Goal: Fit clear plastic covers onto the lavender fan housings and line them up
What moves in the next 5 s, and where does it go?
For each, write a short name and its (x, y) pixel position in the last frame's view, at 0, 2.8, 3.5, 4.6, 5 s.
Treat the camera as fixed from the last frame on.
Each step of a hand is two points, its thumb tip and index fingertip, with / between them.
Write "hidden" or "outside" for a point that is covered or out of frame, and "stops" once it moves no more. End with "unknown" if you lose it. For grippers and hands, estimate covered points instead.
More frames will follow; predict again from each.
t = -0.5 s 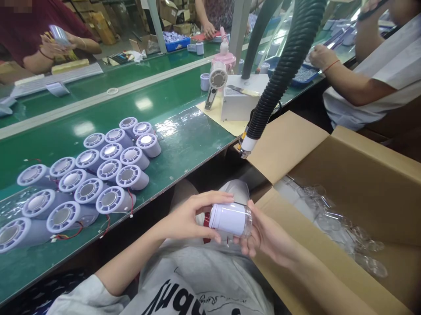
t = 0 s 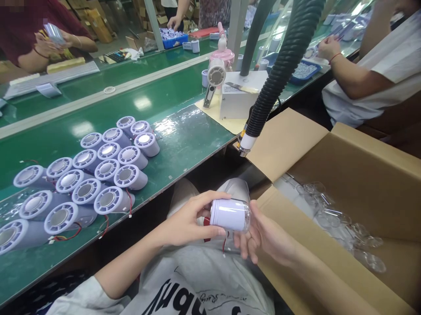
lavender fan housing: (228, 214) (10, 202) stops
clear plastic cover: (236, 215) (16, 207) stops
lavender fan housing: (147, 144) (176, 185) (218, 214) (223, 223) (224, 225)
clear plastic cover: hidden hidden (232, 214) (233, 221) (233, 223)
left hand: (227, 235)/(233, 199) (181, 162)/(195, 177) (228, 237)/(230, 200) (223, 248)/(231, 200) (223, 248)/(232, 202)

